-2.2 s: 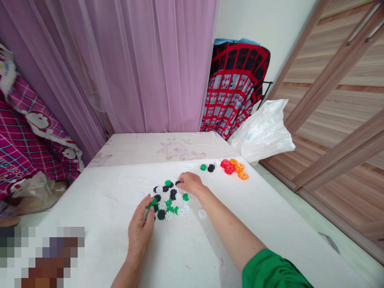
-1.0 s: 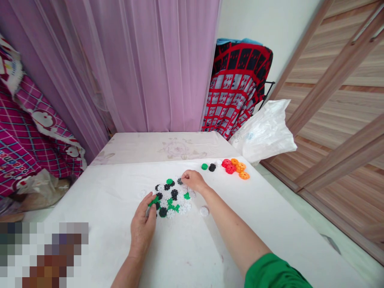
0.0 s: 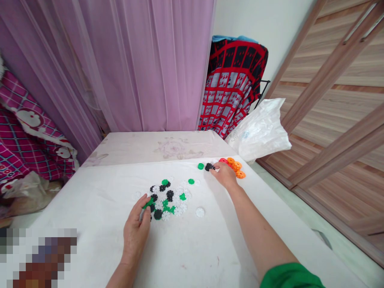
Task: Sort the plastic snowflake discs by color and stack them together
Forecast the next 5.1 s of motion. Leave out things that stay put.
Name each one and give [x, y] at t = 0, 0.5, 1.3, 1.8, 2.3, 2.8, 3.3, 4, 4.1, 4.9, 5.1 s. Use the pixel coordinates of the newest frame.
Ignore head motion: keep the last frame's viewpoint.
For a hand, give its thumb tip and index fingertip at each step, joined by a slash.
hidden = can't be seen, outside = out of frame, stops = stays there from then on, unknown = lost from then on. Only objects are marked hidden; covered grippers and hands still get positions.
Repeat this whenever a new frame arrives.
green snowflake disc: [191, 182] [191, 182] [191, 182] [191, 182] [191, 182] [191, 182] [191, 182] [193, 179] [197, 172] [201, 166] [201, 166]
stack of white snowflake discs: [200, 212] [200, 212] [200, 212] [200, 206] [200, 212] [200, 202] [198, 197] stops
right hand: [211, 171]/[212, 168] [210, 166]/[211, 164] [198, 185]/[197, 181] [202, 209]/[201, 204] [202, 218]/[199, 207] [200, 206]/[199, 201] [198, 193]/[198, 186] [194, 182]/[193, 179] [197, 176]/[197, 172] [205, 166]/[204, 162] [199, 179]/[195, 178]

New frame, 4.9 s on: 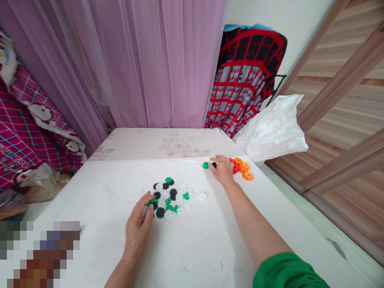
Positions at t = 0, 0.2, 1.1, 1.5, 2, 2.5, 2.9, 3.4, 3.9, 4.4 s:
right hand: [210, 165]/[209, 161] [203, 178]/[200, 177] [204, 195]/[204, 191] [205, 199]/[203, 194] [204, 201]/[200, 191] [196, 200]/[195, 192] [193, 198]/[194, 193] [206, 197]/[205, 194] [202, 197]/[199, 193] [186, 198]/[186, 194]

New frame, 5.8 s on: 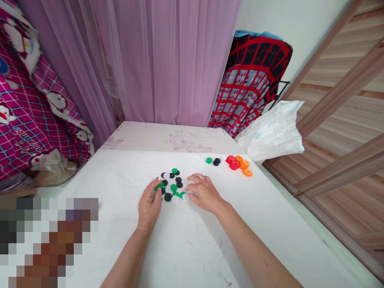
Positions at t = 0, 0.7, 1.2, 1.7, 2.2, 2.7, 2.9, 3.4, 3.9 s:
white snowflake disc: hidden hidden [192, 194] [192, 194] [192, 194] [192, 196] [193, 195] [207, 184] hidden
right hand: [190, 192]/[185, 192] [191, 198]/[190, 194] [215, 179]/[215, 175] [206, 188]/[204, 177] [201, 188]/[200, 189] [192, 200]/[192, 198] [196, 198]/[195, 193] [208, 188]/[208, 185] [199, 189]/[199, 187]

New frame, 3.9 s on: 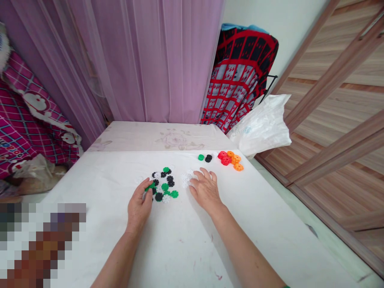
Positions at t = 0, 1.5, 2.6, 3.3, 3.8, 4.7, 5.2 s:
right hand: [191, 186]/[191, 185] [199, 183]/[198, 180] [196, 186]/[196, 180] [198, 176]/[197, 173] [196, 174]/[195, 173] [200, 174]/[193, 170] [200, 174]/[198, 170]

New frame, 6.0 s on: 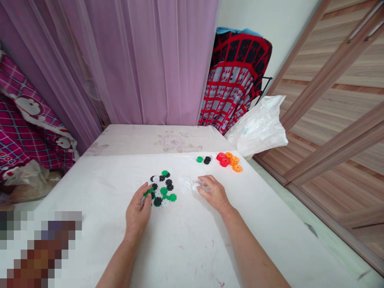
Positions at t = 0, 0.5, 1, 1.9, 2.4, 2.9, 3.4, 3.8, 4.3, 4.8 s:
right hand: [199, 187]/[196, 180] [188, 180]/[187, 178] [202, 182]/[199, 179] [203, 194]/[198, 199] [190, 187]/[187, 182] [197, 179]/[195, 174] [199, 186]/[196, 182] [189, 193]/[187, 188] [193, 187]/[191, 183] [199, 187]/[197, 182]

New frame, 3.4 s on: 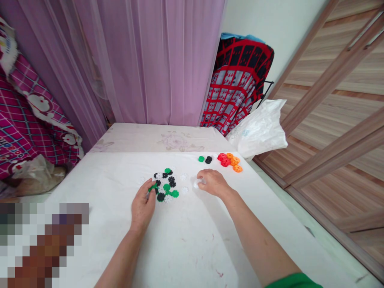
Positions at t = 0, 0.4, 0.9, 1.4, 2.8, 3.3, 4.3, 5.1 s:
stack of white snowflake discs: [197, 183] [197, 183] [197, 183] [197, 183] [198, 182] [198, 182] [197, 183] [214, 171]
right hand: [201, 183]/[198, 180] [191, 190]/[188, 186] [194, 184]/[193, 180] [200, 185]/[199, 180] [201, 184]/[199, 179] [185, 179]/[184, 175] [199, 190]/[201, 172] [212, 174]/[218, 164]

